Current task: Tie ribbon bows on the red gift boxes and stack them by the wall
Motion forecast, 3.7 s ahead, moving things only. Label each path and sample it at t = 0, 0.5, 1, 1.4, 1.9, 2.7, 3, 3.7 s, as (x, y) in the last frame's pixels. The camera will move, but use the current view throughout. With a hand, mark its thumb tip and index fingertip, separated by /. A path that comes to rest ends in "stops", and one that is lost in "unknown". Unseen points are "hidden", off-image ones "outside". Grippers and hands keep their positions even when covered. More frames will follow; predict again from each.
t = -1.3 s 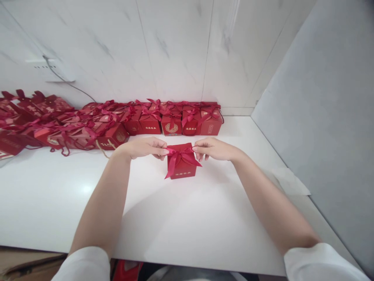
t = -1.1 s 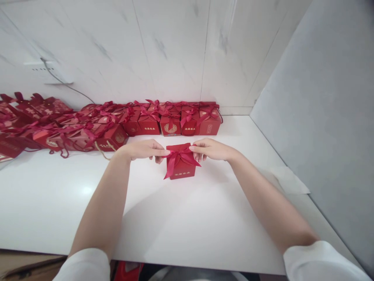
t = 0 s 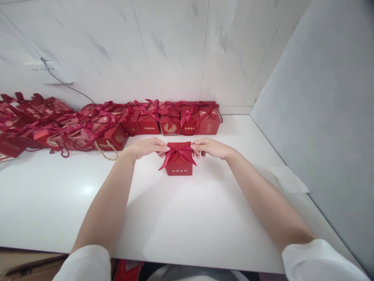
red gift box with ribbon bow: (179, 159) (180, 158) (179, 159) (176, 160) (173, 161) (176, 165) (175, 168) (178, 166)
left hand: (171, 149)/(161, 156) (170, 151)/(166, 158) (167, 154)/(162, 160) (159, 143)/(157, 145) (165, 150)/(166, 149) (177, 157)/(172, 156) (175, 162)/(172, 158) (177, 163)/(173, 158)
right hand: (190, 147)/(199, 154) (192, 148)/(200, 155) (191, 148)/(199, 155) (185, 148)/(183, 147) (179, 166)/(167, 160) (196, 193)/(179, 183) (203, 191)/(185, 183) (197, 161)/(199, 164)

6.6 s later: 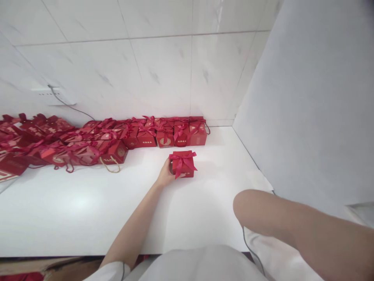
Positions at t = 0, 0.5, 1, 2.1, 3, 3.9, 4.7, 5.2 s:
red gift box with ribbon bow: (182, 164) (185, 162) (182, 160) (173, 160) (173, 159) (175, 161) stops
left hand: (184, 175)/(177, 156) (185, 174)/(172, 151) (181, 168)/(168, 147) (172, 159)/(164, 150) (170, 159)/(162, 150) unknown

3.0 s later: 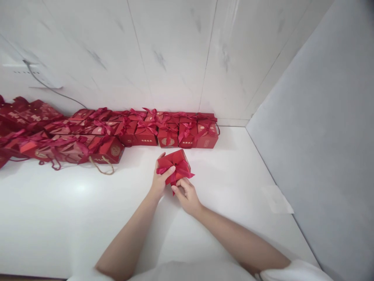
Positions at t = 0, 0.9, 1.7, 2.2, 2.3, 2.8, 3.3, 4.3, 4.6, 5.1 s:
red gift box with ribbon bow: (176, 167) (180, 172) (183, 174) (182, 174) (182, 174) (183, 172) (179, 174) (179, 174) (180, 171) (177, 170)
right hand: (174, 186)/(176, 191) (184, 191)/(184, 193) (204, 167)/(197, 164) (194, 173)/(190, 163) (193, 173)/(189, 163) (193, 172)/(189, 162) (186, 181)/(185, 161) (187, 181)/(188, 163) (191, 181)/(191, 161) (178, 180)/(172, 185)

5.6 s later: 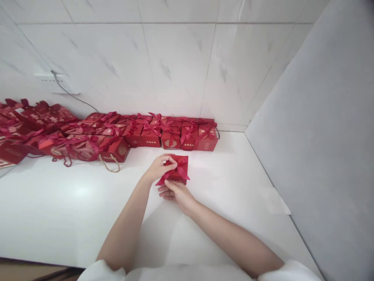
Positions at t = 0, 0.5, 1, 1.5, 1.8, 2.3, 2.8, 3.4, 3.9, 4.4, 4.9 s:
left hand: (177, 165)/(176, 165) (179, 165)/(179, 165) (172, 158)/(172, 156) (173, 157)/(165, 168) (167, 158)/(165, 168) (168, 161)/(165, 170) (167, 159)/(163, 170) (178, 177)/(175, 189) (171, 167)/(164, 166) (179, 164)/(173, 159) (179, 163)/(172, 156)
right hand: (166, 177)/(162, 186) (174, 178)/(171, 186) (187, 173)/(188, 188) (183, 146)/(191, 162) (185, 157)/(191, 165) (190, 159)/(194, 167) (190, 162)/(194, 168) (180, 175)/(180, 190) (180, 179)/(178, 186) (187, 175)/(185, 183) (194, 166)/(195, 177)

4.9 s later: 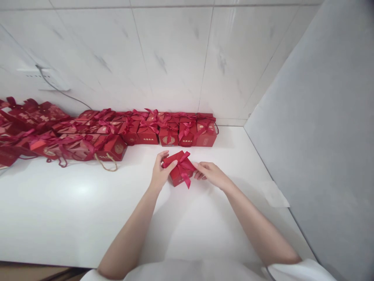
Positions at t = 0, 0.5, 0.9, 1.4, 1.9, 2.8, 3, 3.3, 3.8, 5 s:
left hand: (177, 161)/(170, 153) (178, 164)/(177, 164) (177, 164)/(177, 164) (176, 164)/(175, 161) (188, 184)/(183, 163) (169, 169)/(162, 163) (168, 164)/(165, 171) (160, 165)/(162, 170) (181, 161)/(177, 152) (182, 164)/(177, 156)
right hand: (193, 163)/(195, 174) (190, 173)/(192, 179) (183, 178)/(188, 184) (183, 186)/(186, 192) (192, 166)/(189, 155) (190, 157)/(192, 161) (188, 156)/(189, 159) (192, 153)/(194, 154) (176, 177)/(177, 190) (177, 188)/(188, 193)

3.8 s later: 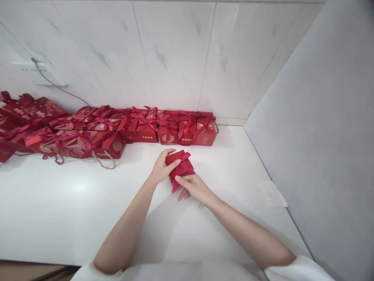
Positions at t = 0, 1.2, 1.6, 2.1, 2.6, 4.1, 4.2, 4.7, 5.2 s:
left hand: (180, 160)/(176, 151) (181, 162)/(176, 155) (181, 163)/(176, 155) (177, 162)/(174, 157) (179, 163)/(178, 163) stops
right hand: (175, 176)/(175, 189) (175, 186)/(186, 192) (175, 189)/(180, 197) (185, 151)/(185, 156) (185, 151)/(186, 156) (169, 186)/(177, 194) (171, 185)/(178, 193) (190, 170)/(192, 185) (196, 167)/(198, 179)

